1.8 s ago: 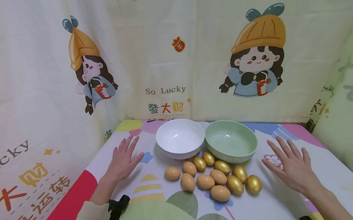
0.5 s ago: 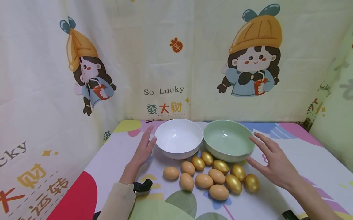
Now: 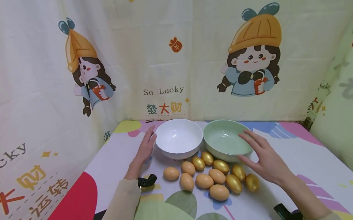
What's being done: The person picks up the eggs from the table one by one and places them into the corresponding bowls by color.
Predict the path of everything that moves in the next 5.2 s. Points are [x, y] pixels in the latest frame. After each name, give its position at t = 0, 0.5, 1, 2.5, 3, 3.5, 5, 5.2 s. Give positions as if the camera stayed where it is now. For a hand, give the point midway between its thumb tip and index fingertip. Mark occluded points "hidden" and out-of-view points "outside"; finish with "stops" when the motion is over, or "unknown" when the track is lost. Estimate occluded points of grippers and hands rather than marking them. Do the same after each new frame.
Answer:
brown egg: [219, 193] [219, 193] [219, 193] [219, 193] [219, 191] [218, 185] [188, 138] [186, 136]
right hand: [240, 147] [232, 148] [223, 159] [216, 197] [216, 196] [216, 189] [186, 139] [183, 138]

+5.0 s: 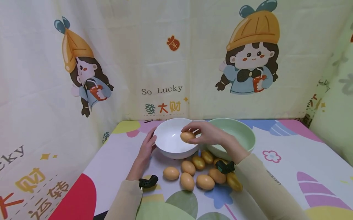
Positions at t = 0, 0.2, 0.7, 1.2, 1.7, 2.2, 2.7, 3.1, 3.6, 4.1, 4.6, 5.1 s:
brown egg: [188, 137] [185, 136] [181, 138] [181, 144] [182, 147] [179, 146] stops
right hand: [185, 138] [182, 137] [178, 139] [178, 145] [178, 148] [177, 140] [181, 137] [190, 137] [197, 143] [199, 157] [199, 172] [201, 183]

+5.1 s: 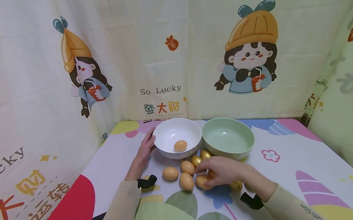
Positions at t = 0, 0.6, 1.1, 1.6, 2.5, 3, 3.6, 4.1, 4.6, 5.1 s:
brown egg: [204, 182] [204, 184] [203, 178] [199, 160] [185, 139] [181, 143] [179, 142] [178, 141] [179, 143] [180, 146]
right hand: [200, 183] [200, 189] [200, 182] [196, 163] [182, 141] [178, 144] stops

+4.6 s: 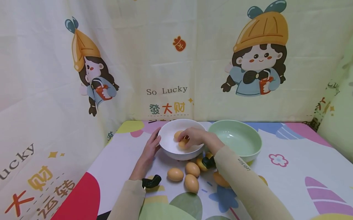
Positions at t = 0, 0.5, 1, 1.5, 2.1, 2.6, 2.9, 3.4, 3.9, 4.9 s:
right hand: [181, 146] [182, 146] [183, 144] [186, 141] [185, 150] [187, 161] [189, 170] [188, 181] [188, 186] [187, 186]

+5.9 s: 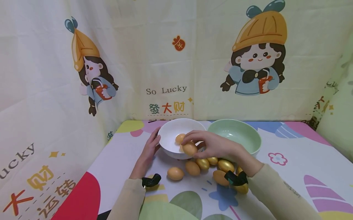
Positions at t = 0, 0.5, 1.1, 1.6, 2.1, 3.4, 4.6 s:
brown egg: [190, 149] [186, 140] [182, 144] [183, 144] [182, 145] stops
right hand: [188, 152] [184, 143] [180, 146] [181, 148] [182, 148] [180, 147] [174, 150]

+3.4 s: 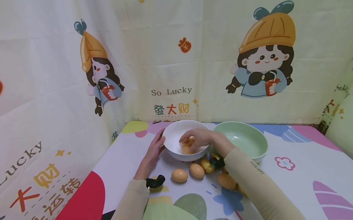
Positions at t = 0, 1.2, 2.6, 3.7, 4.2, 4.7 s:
right hand: [185, 148] [179, 151] [173, 176] [174, 180] [174, 181] [175, 178]

